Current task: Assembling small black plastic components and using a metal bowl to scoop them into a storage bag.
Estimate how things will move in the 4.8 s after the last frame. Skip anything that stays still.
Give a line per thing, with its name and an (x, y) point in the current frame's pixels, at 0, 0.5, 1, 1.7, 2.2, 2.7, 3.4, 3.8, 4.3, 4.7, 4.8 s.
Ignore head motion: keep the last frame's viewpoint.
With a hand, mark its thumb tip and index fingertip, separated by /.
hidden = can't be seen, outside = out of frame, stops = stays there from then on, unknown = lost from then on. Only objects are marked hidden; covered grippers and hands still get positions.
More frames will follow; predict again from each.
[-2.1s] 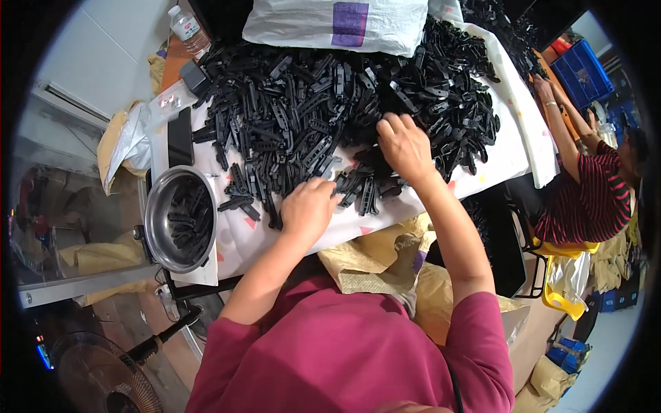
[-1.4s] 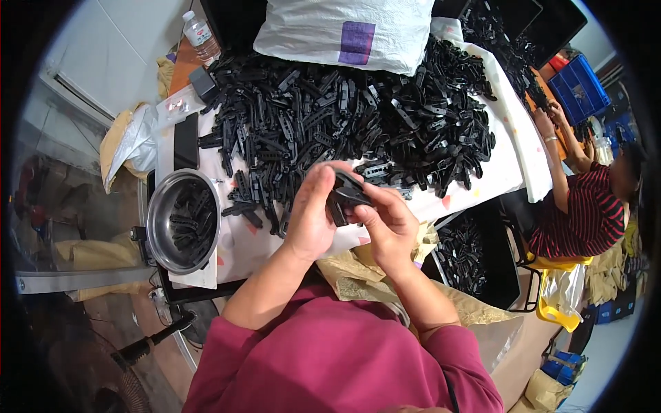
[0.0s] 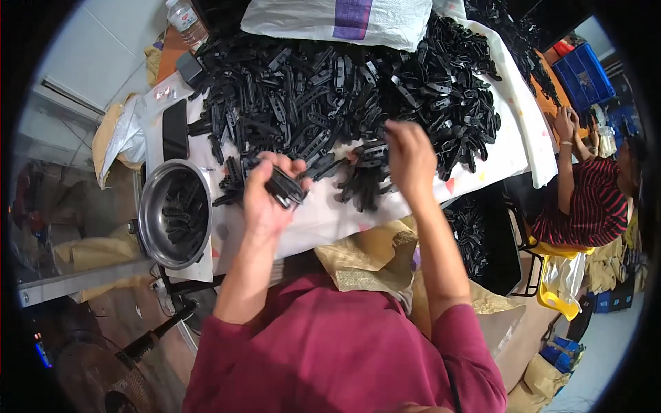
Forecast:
black plastic clip: (285, 187) (307, 198) (327, 208) (331, 214) (317, 232) (201, 195) hidden hidden hidden hidden hidden
black plastic clip base: hidden (321, 159) (334, 158) (337, 169) (333, 185) (201, 195) hidden hidden hidden hidden hidden
curved black plastic clip lever: hidden hidden (351, 155) (346, 184) (342, 197) (201, 195) hidden hidden hidden hidden hidden
black plastic clip base: hidden hidden hidden hidden hidden hidden (331, 161) (337, 160) (350, 191) (341, 195) (311, 172)
curved black plastic clip lever: hidden hidden hidden hidden hidden hidden hidden (357, 175) (356, 199) (341, 197) (311, 172)
left hand: (262, 166)/(271, 161) (332, 179)/(323, 171) (341, 168)/(335, 169) (339, 179)/(332, 170) (340, 212)/(336, 179) (220, 192)/(209, 176) (324, 167)/(319, 166) (326, 162)/(334, 157) (357, 208)/(357, 184) (334, 208)/(335, 184) (315, 183)/(313, 164)
right hand: (382, 145)/(382, 127) (379, 130)/(377, 127) (351, 163)/(347, 149) (363, 188)/(362, 174) (346, 208)/(362, 179) (381, 171)/(382, 153) (367, 138)/(363, 124) (374, 175)/(362, 162) (365, 203)/(379, 193) (343, 209)/(346, 170) (347, 162)/(348, 127)

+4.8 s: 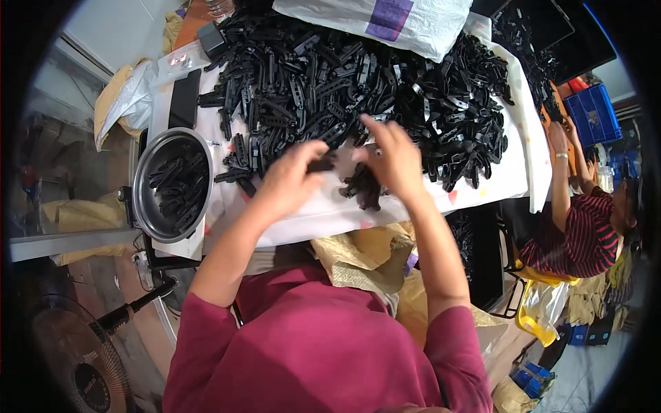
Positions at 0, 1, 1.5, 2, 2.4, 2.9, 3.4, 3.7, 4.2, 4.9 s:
black plastic clip base: (321, 163) (314, 178) (294, 160) (314, 162) (308, 155) (301, 146) (292, 135) (309, 143) hidden hidden
black plastic clip: hidden (350, 169) (333, 167) hidden hidden hidden (306, 155) hidden hidden hidden
black plastic clip base: hidden hidden hidden hidden hidden (328, 166) (324, 152) (328, 188) (340, 187) hidden
curved black plastic clip lever: hidden hidden hidden hidden hidden (362, 134) (360, 141) (349, 174) (348, 174) hidden
left hand: (324, 175)/(324, 155) (349, 194)/(348, 161) (323, 173)/(330, 156) (320, 165)/(316, 157) (322, 170)/(329, 167) (327, 174)/(316, 165) (326, 143)/(324, 139) (346, 162)/(345, 156) (341, 206)/(340, 167) (223, 169)/(200, 147)
right hand: (358, 159)/(365, 124) (357, 189)/(365, 166) (337, 197)/(357, 163) (391, 126)/(382, 120) (367, 142)/(363, 127) (377, 153)/(365, 149) (372, 146)/(373, 137) (352, 193)/(352, 180) (354, 193)/(361, 168) (417, 110)/(428, 96)

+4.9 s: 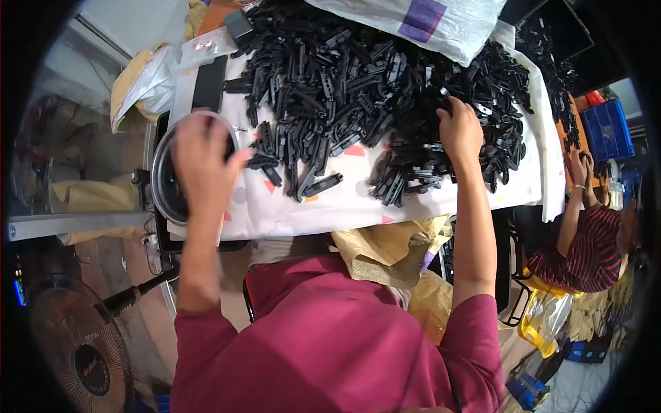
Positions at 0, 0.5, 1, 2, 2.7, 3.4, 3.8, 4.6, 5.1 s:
black plastic clip base: (323, 185) (323, 185) (358, 165) (381, 181) (364, 180) (349, 179) hidden hidden hidden
curved black plastic clip lever: hidden (408, 152) (393, 184) (379, 190) hidden hidden hidden hidden hidden
black plastic clip base: hidden hidden hidden hidden (362, 163) (372, 149) (372, 167) (324, 148) (336, 158)
curved black plastic clip lever: hidden hidden hidden hidden hidden (396, 168) (388, 173) (324, 148) hidden
left hand: (243, 157)/(221, 134) (330, 177)/(326, 176) (343, 166)/(345, 158) (367, 198)/(369, 168) (353, 172)/(354, 157) (367, 142)/(368, 147) (388, 195)/(379, 161) (337, 154)/(337, 140) (349, 143)/(339, 138)
right hand: (439, 109)/(451, 96) (419, 153)/(417, 145) (402, 183)/(400, 170) (375, 203)/(397, 181) (430, 147)/(425, 142) (414, 171)/(412, 158) (389, 195)/(394, 188) (400, 171)/(398, 157) (403, 158)/(407, 155)

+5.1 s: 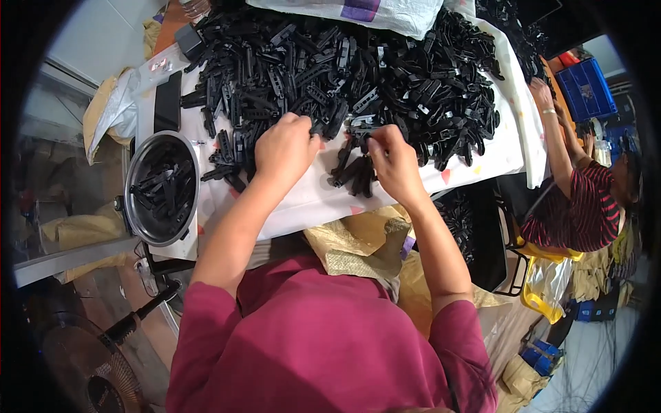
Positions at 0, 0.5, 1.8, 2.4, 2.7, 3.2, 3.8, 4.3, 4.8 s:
black plastic clip base: (297, 154) (313, 166) (294, 220) hidden hidden hidden hidden hidden hidden
black plastic clip base: (315, 129) (325, 136) (309, 178) hidden hidden hidden hidden hidden hidden
curved black plastic clip lever: (365, 144) (360, 140) (320, 187) hidden hidden hidden hidden hidden hidden
black plastic clip base: hidden hidden hidden (276, 181) (298, 167) (333, 182) (332, 175) (326, 143) (338, 153)
curved black plastic clip lever: hidden hidden hidden hidden (342, 163) (337, 187) (332, 175) (326, 143) (338, 153)
curved black plastic clip lever: hidden hidden hidden hidden hidden hidden hidden (415, 155) (401, 157)
left hand: (313, 136)/(302, 133) (318, 118)/(320, 119) (300, 201)/(308, 154) (233, 160)/(219, 155) (296, 179)/(289, 177) (332, 201)/(331, 176) (337, 178)/(333, 163) (348, 153)/(330, 138) (337, 158)/(332, 150)
right hand: (370, 144)/(374, 141) (357, 156)/(355, 136) (320, 208)/(346, 179) (405, 126)/(415, 120) (363, 163)/(360, 151) (343, 197)/(349, 181) (426, 160)/(439, 155) (415, 159)/(417, 148) (417, 159)/(416, 149)

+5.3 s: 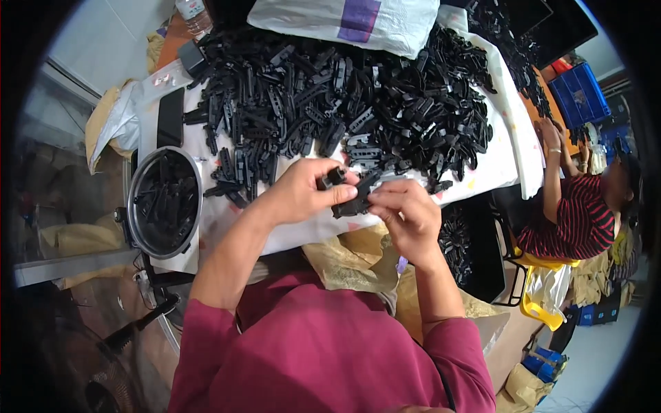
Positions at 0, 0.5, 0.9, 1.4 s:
black plastic clip base: (330, 179) (338, 206) (323, 183) hidden
black plastic clip base: (349, 208) (362, 202) (324, 183) (337, 186)
curved black plastic clip lever: (364, 192) (366, 193) (324, 183) (337, 186)
curved black plastic clip lever: (441, 187) (441, 187) (426, 185) (416, 184)
left hand: (353, 195)/(353, 187) (358, 217)/(359, 186) (336, 204)/(338, 176) (340, 199)/(330, 185)
right hand: (371, 209)/(371, 198) (371, 211)/(382, 189) (416, 198)/(422, 184) (419, 194)/(423, 181)

